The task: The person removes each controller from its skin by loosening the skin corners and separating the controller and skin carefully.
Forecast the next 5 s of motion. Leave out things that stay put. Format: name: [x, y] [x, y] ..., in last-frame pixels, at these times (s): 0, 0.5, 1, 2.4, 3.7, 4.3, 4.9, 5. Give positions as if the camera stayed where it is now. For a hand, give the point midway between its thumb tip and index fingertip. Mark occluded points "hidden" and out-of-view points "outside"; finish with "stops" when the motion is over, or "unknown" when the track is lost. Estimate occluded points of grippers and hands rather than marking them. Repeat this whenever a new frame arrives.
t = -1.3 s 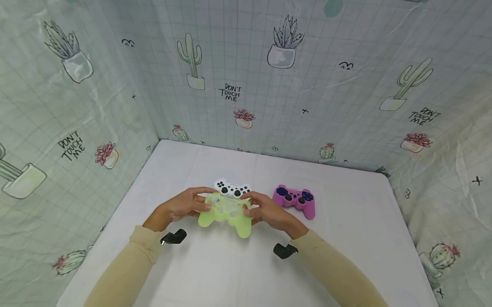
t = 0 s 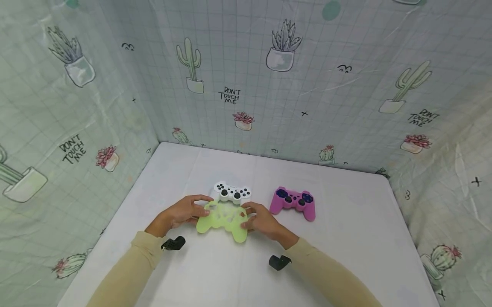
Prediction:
left hand: [210, 208] [209, 211] [208, 208] [248, 186] [285, 195] stops
right hand: [239, 218] [241, 220] [243, 217] [267, 196] [294, 199] [303, 200] stops

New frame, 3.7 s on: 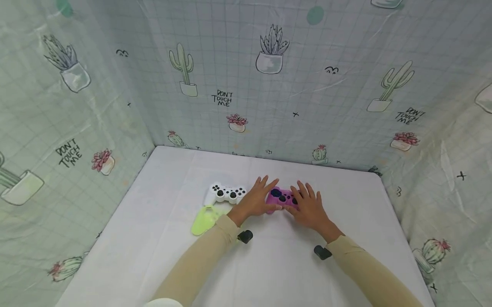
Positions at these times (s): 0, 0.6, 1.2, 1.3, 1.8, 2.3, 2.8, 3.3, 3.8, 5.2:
dark blue game controller: [285, 199] [288, 197] [289, 197] [289, 197] [289, 197] [290, 195] [289, 191] [289, 186] [288, 181] [287, 184]
pink controller skin: [285, 200] [288, 198] [289, 197] [289, 198] [290, 198] [291, 196] [290, 191] [290, 186] [289, 181] [288, 187]
left hand: [278, 193] [278, 193] [277, 191] [277, 192] [277, 193] [278, 192] [276, 188] [275, 182] [274, 178] [271, 181]
right hand: [288, 198] [297, 198] [298, 198] [298, 198] [299, 197] [300, 196] [299, 192] [300, 186] [298, 182] [297, 186]

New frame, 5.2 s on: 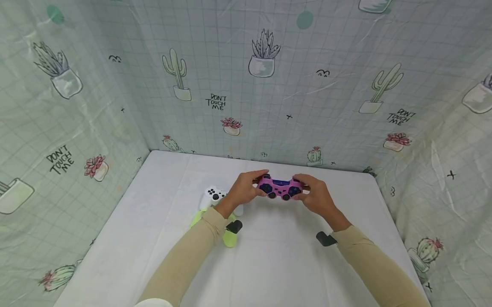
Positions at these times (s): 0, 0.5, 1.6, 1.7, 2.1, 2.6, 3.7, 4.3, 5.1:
dark blue game controller: [281, 187] [280, 189] [280, 192] [280, 193] [281, 193] [280, 195] [280, 200] stops
pink controller skin: [281, 189] [280, 192] [280, 196] [280, 196] [281, 195] [280, 194] [279, 197] stops
left hand: [266, 183] [265, 185] [268, 186] [269, 187] [269, 192] [268, 195] [267, 202] stops
right hand: [292, 188] [291, 189] [291, 189] [291, 190] [291, 195] [291, 198] [287, 205] [286, 208] [285, 208]

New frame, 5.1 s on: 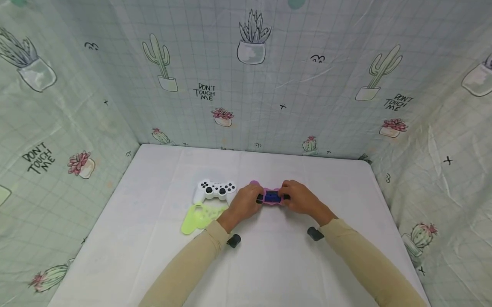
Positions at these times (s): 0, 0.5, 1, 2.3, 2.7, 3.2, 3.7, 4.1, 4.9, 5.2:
right hand: [279, 201] [279, 202] [278, 200] [282, 200] [281, 200] [295, 202] [292, 202] [281, 199] stops

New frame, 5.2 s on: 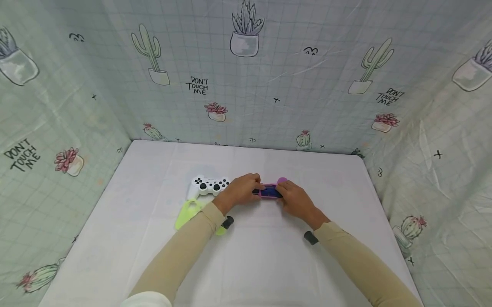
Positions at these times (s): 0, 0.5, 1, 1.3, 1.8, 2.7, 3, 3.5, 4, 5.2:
pink controller skin: [271, 188] [272, 188] [274, 188] [275, 188] [271, 188] [268, 189] [265, 191] [263, 190] [270, 190] [261, 188]
left hand: [262, 194] [260, 196] [262, 192] [262, 192] [261, 195] [260, 189] [254, 189] [254, 188] [261, 192] [246, 199]

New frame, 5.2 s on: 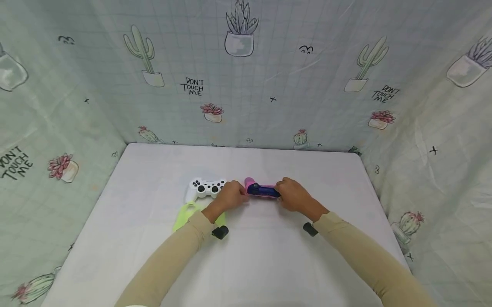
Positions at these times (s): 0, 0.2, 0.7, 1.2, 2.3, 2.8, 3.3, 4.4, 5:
left hand: [245, 200] [248, 202] [249, 195] [259, 190] [257, 190] [258, 182] [257, 176] stops
right hand: [276, 195] [277, 195] [277, 193] [276, 192] [277, 190] [278, 183] [279, 177] [283, 184] [283, 181]

